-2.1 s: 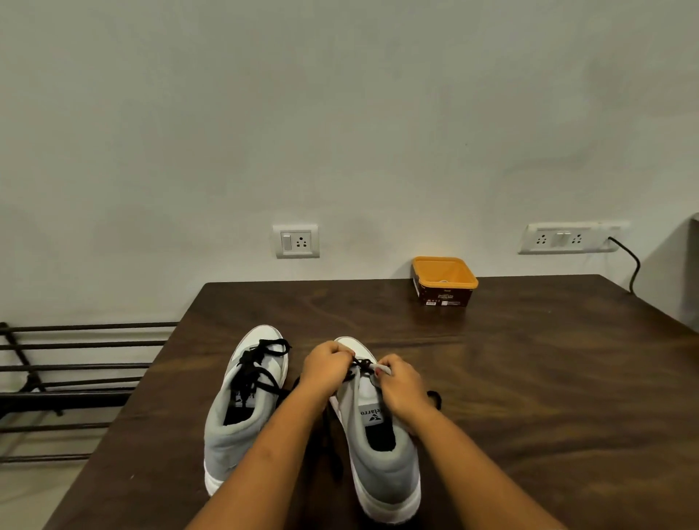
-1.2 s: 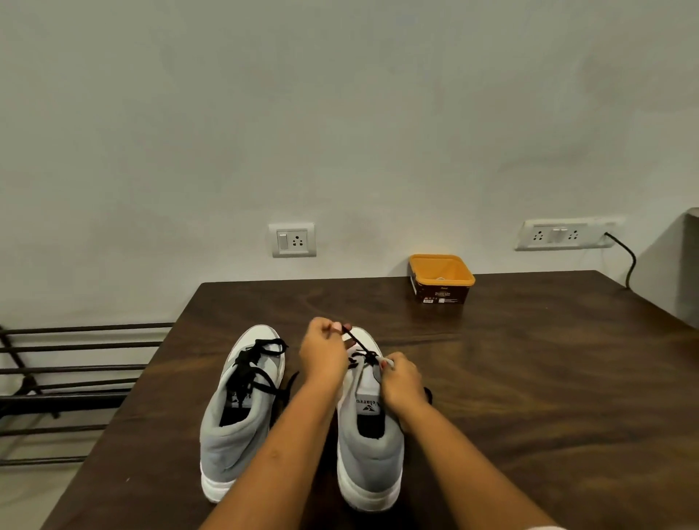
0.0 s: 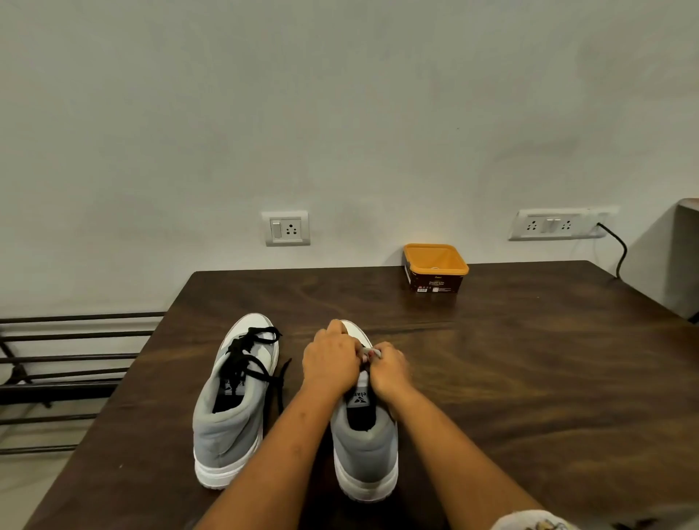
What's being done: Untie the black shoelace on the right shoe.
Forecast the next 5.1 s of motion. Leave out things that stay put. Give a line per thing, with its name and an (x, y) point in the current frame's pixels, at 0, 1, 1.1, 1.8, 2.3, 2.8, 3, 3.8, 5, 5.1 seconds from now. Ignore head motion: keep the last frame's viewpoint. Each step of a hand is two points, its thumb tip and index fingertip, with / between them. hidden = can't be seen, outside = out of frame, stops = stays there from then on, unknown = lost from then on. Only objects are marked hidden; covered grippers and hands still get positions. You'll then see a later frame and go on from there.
black shoelace: (362, 355) (361, 352) (354, 345) (347, 352) (346, 352) (366, 352) (380, 351) (367, 341) (389, 343) (386, 342)
left hand: (360, 347)/(357, 349) (351, 341)/(359, 346) (333, 334)/(346, 336) (332, 349)/(332, 339) (351, 364)/(351, 358) (349, 360)/(343, 358) (340, 361)/(343, 360) (338, 367)/(345, 366) (339, 362)/(342, 354) (345, 358)/(352, 345)
right hand: (372, 349)/(370, 355) (373, 348)/(371, 353) (375, 348)/(372, 353) (373, 352)/(369, 341) (361, 359)/(357, 348) (382, 344)/(371, 347) (406, 340)/(395, 337) (392, 309)/(379, 321) (421, 309)/(407, 318) (419, 311)/(408, 321)

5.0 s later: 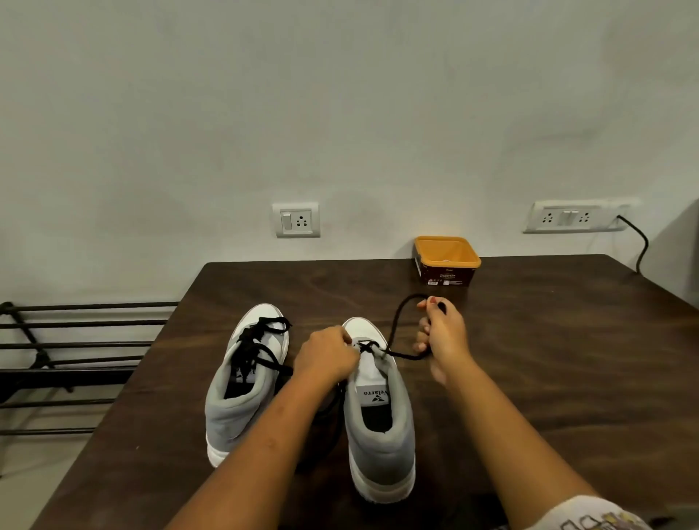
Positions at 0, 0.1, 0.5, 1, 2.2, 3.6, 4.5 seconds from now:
black shoelace: (399, 333) (395, 333) (377, 346) (391, 351) (359, 337) (374, 339) (373, 339)
left hand: (348, 352)/(351, 345) (354, 348)/(361, 336) (370, 354)/(368, 345) (381, 355)/(370, 348) (367, 336)/(354, 346) (368, 334)/(364, 338) (371, 335)/(372, 335)
right hand: (431, 300)/(417, 309) (429, 302)/(418, 312) (379, 345)/(365, 340) (422, 380)/(425, 349) (369, 377)/(371, 339) (385, 355)/(375, 336) (387, 356)/(379, 338)

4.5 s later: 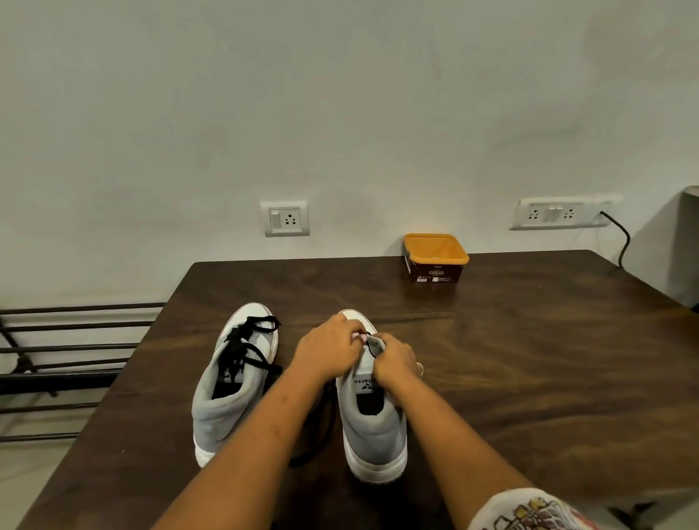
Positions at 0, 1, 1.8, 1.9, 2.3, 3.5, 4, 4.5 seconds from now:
black shoelace: (362, 337) (307, 372) (360, 336) (362, 338) (370, 332) (388, 326) (358, 337) (379, 339)
left hand: (360, 333)/(361, 332) (271, 283)/(273, 282) (365, 369)/(350, 348) (356, 355)/(349, 348) (345, 341)/(351, 332) (344, 344)/(349, 336) (344, 341)/(350, 344) (342, 342)/(344, 340)
right hand: (376, 353)/(368, 335) (381, 353)/(369, 339) (371, 347)/(360, 326) (370, 345)/(361, 329) (388, 320)/(385, 330) (423, 303)/(418, 303) (363, 332)/(362, 331) (397, 297)/(389, 305)

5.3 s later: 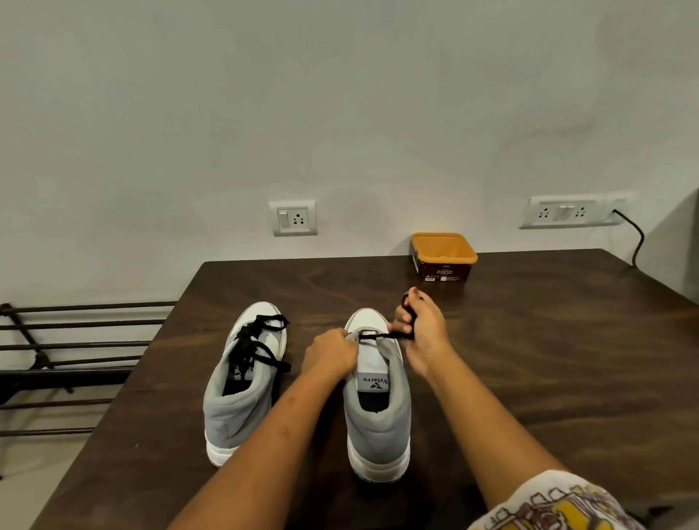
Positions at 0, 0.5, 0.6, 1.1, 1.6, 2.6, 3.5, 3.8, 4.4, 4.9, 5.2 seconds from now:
black shoelace: (401, 327) (371, 329) (383, 320) (364, 335) (401, 324) (388, 333) (391, 337) (412, 324) (398, 337) (421, 348) (402, 341)
left hand: (350, 337)/(351, 344) (349, 340)/(353, 343) (347, 341)/(352, 345) (348, 339)/(354, 339) (348, 338)/(353, 338) (348, 338)/(348, 337) (355, 342)/(370, 328) (350, 343)/(364, 327) stops
right hand: (409, 289)/(406, 303) (373, 315)/(369, 328) (396, 299)/(387, 313) (369, 333)/(369, 316) (402, 297)/(396, 300) (400, 330)/(390, 332) (400, 333)/(389, 337) (434, 325)/(432, 315) (394, 332)/(393, 341) (444, 304)/(434, 305) (390, 338)/(392, 344)

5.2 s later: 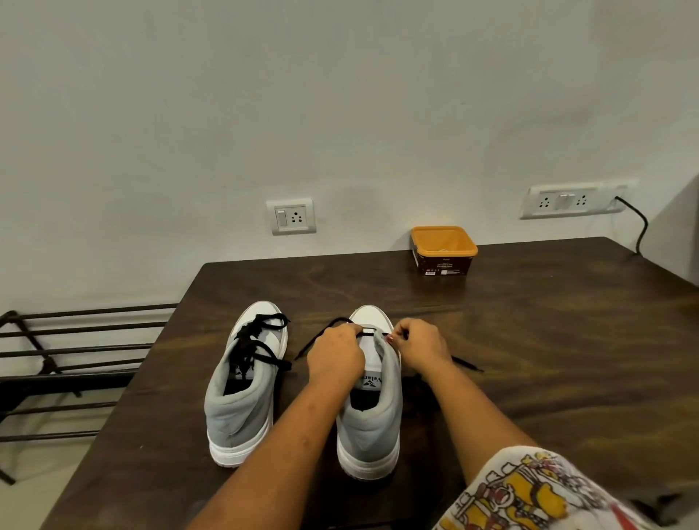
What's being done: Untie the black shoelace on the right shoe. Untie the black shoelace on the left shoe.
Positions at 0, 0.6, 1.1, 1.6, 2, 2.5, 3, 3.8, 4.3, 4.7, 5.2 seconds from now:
grey and white sneaker: (368, 393) (371, 390) (372, 396) (368, 393) (360, 385) (353, 380) (345, 370) stops
black shoelace: (402, 337) (420, 324) (410, 357) (414, 379) (422, 368) (439, 388) (452, 384) (345, 395) outside outside outside
left hand: (353, 338)/(363, 321) (345, 341)/(358, 324) (357, 339)/(364, 331) (351, 337)/(357, 329) (338, 333)/(345, 324) (340, 318)/(344, 306) (439, 401)/(422, 346) (343, 394)/(344, 383) outside outside outside
right hand: (390, 333)/(393, 339) (448, 303)/(435, 301) (396, 325)/(397, 329) (399, 326)/(397, 321) (452, 301)/(440, 296) (438, 346)/(436, 352) (451, 412)/(467, 358) (351, 420)/(328, 413) outside outside outside

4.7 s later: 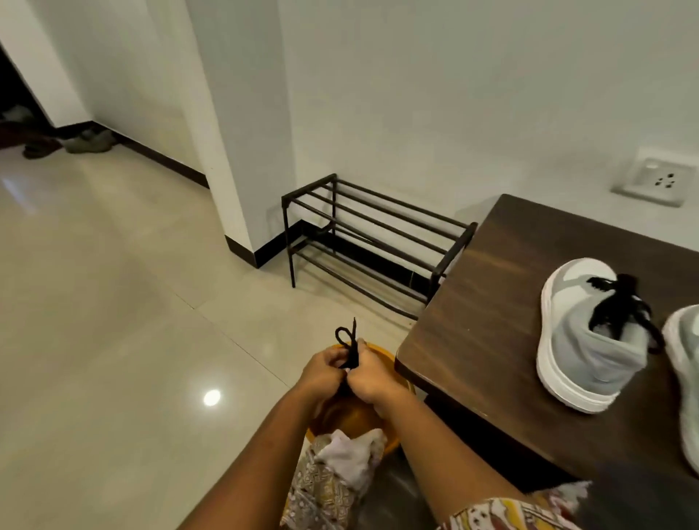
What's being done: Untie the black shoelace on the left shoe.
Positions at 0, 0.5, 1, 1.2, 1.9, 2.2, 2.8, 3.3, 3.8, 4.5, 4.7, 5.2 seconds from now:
grey and white sneaker: (688, 377) (688, 377) (688, 377) (688, 377) (688, 377) outside outside outside stops
grey and white sneaker: (591, 334) (591, 334) (591, 334) (591, 334) (591, 334) (591, 334) (602, 328) (656, 411) (659, 411) (693, 423) (689, 422) (695, 423)
black shoelace: (349, 345) (361, 363) (368, 443) (368, 443) hidden hidden hidden hidden hidden hidden hidden hidden
black shoelace: (624, 307) (624, 307) (624, 307) (624, 307) (624, 307) (624, 307) (639, 295) (688, 357) (667, 353) (692, 354) (693, 345) (672, 338)
left hand: (340, 386)/(352, 361) (344, 386)/(360, 356) (370, 348)/(375, 337) (409, 321)/(417, 307) outside outside (670, 336)/(645, 297) (692, 391)/outside (682, 352)/outside outside outside outside
right hand: (349, 375)/(355, 340) (360, 376)/(367, 349) (373, 366)/(374, 331) (416, 343)/(404, 306) outside outside outside outside/(698, 345) outside/(696, 333) outside outside (694, 362)/(689, 339)

